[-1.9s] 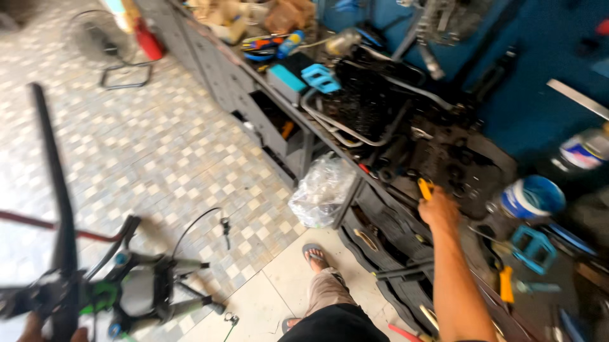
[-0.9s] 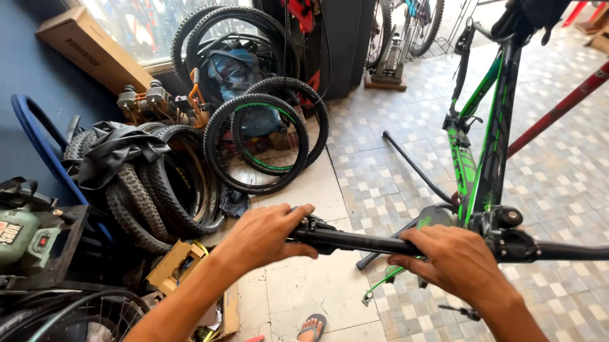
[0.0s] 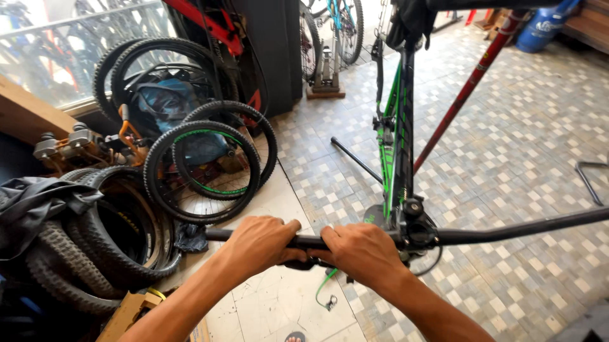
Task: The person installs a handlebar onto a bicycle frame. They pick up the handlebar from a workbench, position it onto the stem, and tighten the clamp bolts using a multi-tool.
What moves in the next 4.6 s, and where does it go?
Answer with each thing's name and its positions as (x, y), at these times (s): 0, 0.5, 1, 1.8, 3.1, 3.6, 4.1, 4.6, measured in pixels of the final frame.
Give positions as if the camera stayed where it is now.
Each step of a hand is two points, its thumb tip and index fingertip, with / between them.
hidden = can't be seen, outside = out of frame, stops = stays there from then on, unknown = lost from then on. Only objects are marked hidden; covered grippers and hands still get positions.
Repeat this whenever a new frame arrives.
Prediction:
flat black handlebar with green logo: (414, 239) (416, 234) (404, 225) (415, 233) (478, 224) (476, 223) (477, 223) (525, 222)
black brake lever with cable: (297, 260) (308, 238) (308, 238) (308, 238) (359, 242) (359, 244) (364, 239) (371, 237)
left hand: (303, 259)/(284, 239) (376, 238)/(386, 217) (363, 223)/(363, 222) (322, 234)/(331, 220) (363, 244)/(348, 227) (358, 236)/(340, 231) (356, 234)/(338, 227) (362, 233)/(348, 222)
right hand: (315, 256)/(334, 243) (434, 250)/(448, 183) (414, 233)/(403, 200) (365, 248)/(369, 222) (459, 224)/(468, 221) (464, 217)/(465, 211) (469, 218)/(478, 218) (510, 221)/(508, 211)

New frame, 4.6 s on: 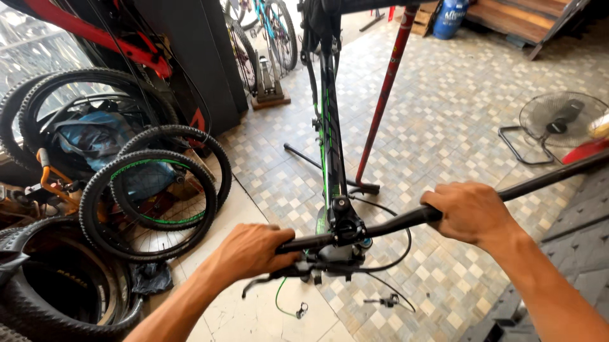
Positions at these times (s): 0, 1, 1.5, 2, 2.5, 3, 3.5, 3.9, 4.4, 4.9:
flat black handlebar with green logo: (438, 212) (477, 198) (485, 200) (490, 193) (555, 194) outside (537, 242) (490, 254) (481, 270) (454, 253)
black brake lever with cable: (288, 270) (302, 247) (298, 250) (295, 252) (253, 245) (266, 281) (309, 310) (332, 303) (341, 283) (351, 281)
left hand: (298, 256)/(284, 247) (309, 237)/(298, 229) (305, 238)/(292, 236) (299, 241)/(285, 237) (255, 231)/(247, 234) (266, 270)/(263, 271) (309, 314)/(311, 300) (330, 311)/(332, 297) (340, 286)/(339, 275) (344, 284)/(341, 268)
right hand: (428, 212)/(425, 203) (380, 210)/(378, 207) (385, 212)/(383, 208) (395, 209)/(386, 206) (454, 201)/(444, 190) (500, 202)/(497, 189) (535, 168)/(534, 170) (546, 195)/(531, 196) (520, 215)/(507, 211) (486, 190)/(472, 190)

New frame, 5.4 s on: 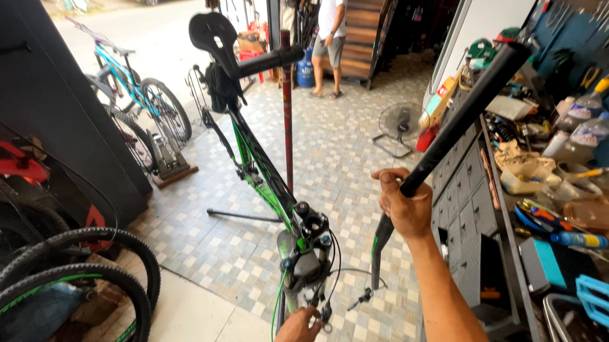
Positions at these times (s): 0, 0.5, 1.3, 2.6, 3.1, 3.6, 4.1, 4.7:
flat black handlebar with green logo: (384, 228) (379, 224) (345, 243) (363, 259) (424, 272) (554, 266) outside outside
left hand: (321, 323)/(317, 316) (355, 270)/(349, 247) (355, 261)/(335, 265) (353, 280)/(357, 283) (409, 301)/(410, 298) (484, 292)/(485, 303) outside outside
right hand: (384, 175)/(374, 180) (384, 156)/(376, 166) (363, 169)/(360, 161) (386, 174)/(392, 172) (438, 200)/(431, 195) outside/(514, 335) outside outside

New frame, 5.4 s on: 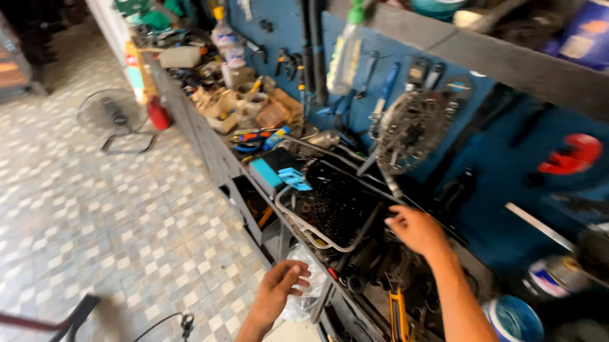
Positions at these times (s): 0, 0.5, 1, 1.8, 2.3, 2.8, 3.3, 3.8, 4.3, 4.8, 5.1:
black riser handlebar: hidden outside hidden hidden hidden hidden hidden (534, 184) outside outside outside
left hand: (296, 267)/(305, 269) (468, 297)/(465, 267) outside outside outside outside outside (384, 265)/(333, 269) outside outside outside
right hand: (388, 220)/(392, 206) (503, 262)/(509, 235) unknown

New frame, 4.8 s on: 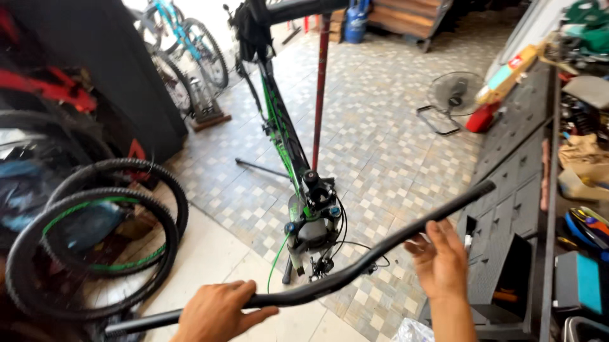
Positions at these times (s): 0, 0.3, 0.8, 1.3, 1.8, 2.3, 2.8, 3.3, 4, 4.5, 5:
black riser handlebar: (300, 296) (248, 322) outside (200, 332) (194, 300) (179, 269) (253, 218) (277, 209) (283, 208) (290, 202) (311, 203)
left hand: (274, 310)/(246, 299) (238, 341)/(208, 329) (240, 333)/(221, 338) (231, 323)/(212, 331) (224, 295)/(214, 304) (216, 267)/(201, 272) (282, 223)/(270, 224) (306, 215)/(296, 212) (291, 215)/(281, 216) (287, 219)/(280, 214) (304, 221)/(295, 216)
right hand: (434, 222)/(432, 206) (350, 234)/(345, 230) (255, 253)/(258, 250) (251, 239)/(257, 239) (283, 222)/(281, 229) (345, 205)/(338, 207) (357, 183)/(350, 187) (364, 149)/(362, 152) (383, 150)/(379, 153) (381, 153)/(380, 154) (458, 253)/(474, 246)

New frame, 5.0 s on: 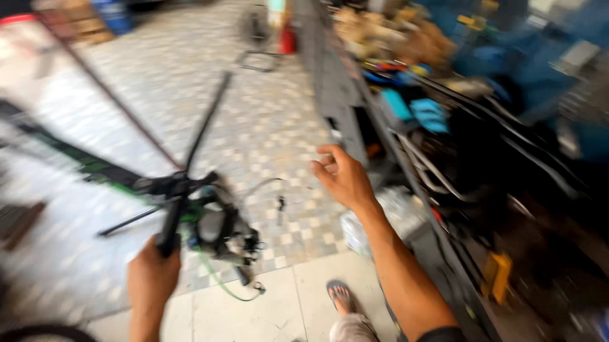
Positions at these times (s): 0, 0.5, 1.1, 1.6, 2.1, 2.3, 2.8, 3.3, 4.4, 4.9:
black riser handlebar: (173, 219) (177, 195) (175, 201) (171, 202) (161, 215) (160, 213) (164, 208) (165, 203) (157, 200) (161, 200)
yellow folding multi-tool: (498, 276) (498, 276) (502, 285) (434, 217) (232, 207) (237, 213) (243, 212) (237, 206) (230, 207) (234, 198)
left hand: (178, 240)/(167, 243) (193, 208)/(182, 220) (190, 215)/(175, 231) (187, 203)/(166, 207) (175, 214)/(154, 207) (177, 209)/(155, 209) (185, 205)/(168, 212) (185, 204)/(167, 211) (180, 190)/(168, 213) (182, 192)/(171, 214)
right hand: (313, 164)/(320, 150) (464, 265)/(474, 260) (497, 282)/(510, 294) (434, 218)/(442, 211) (226, 204)/(207, 201) (225, 219)/(215, 219) (227, 199)/(211, 212) (222, 191)/(205, 208) (216, 190)/(200, 205) (219, 183)/(199, 205)

